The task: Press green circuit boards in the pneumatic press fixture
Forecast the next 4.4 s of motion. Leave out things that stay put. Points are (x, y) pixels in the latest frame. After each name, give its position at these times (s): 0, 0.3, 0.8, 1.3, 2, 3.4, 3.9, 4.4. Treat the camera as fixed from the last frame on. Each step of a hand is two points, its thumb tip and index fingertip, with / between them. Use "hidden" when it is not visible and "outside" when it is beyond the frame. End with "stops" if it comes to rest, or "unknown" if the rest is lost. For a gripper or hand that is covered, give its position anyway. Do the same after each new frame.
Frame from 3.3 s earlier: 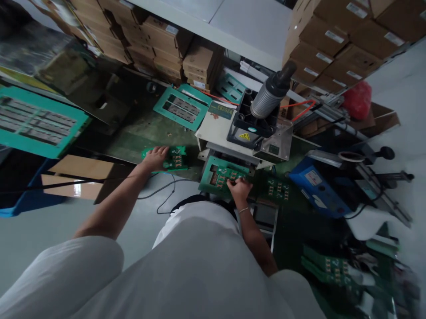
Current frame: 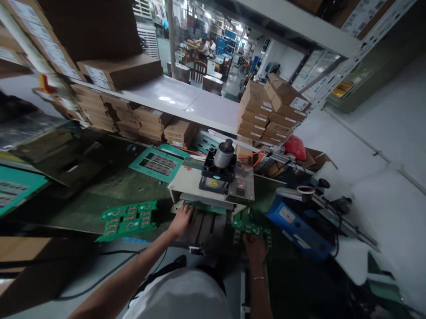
green circuit board: hidden hidden (199, 232) (201, 233) (133, 218) (140, 215) stops
green circuit board: (252, 233) (250, 234) (250, 237) (230, 234) (203, 231) (204, 233) (204, 233) hidden
left hand: (192, 219)/(195, 207) (195, 223)/(200, 211) (195, 255)/(206, 229) (196, 248)/(209, 223) (134, 230)/(140, 206) (185, 244)/(185, 218) (186, 230)/(183, 212) (187, 232)/(185, 213)

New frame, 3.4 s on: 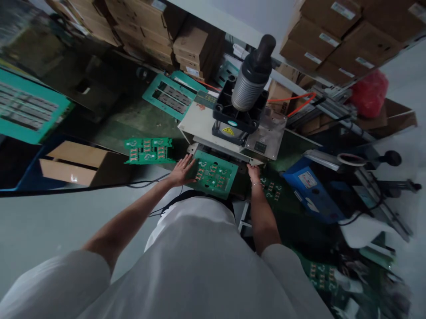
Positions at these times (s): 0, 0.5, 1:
left hand: (195, 179)/(195, 159) (195, 170)/(193, 153) (196, 172)/(195, 155)
right hand: (247, 162)/(247, 165) (269, 188)/(272, 193) (270, 187)/(271, 193)

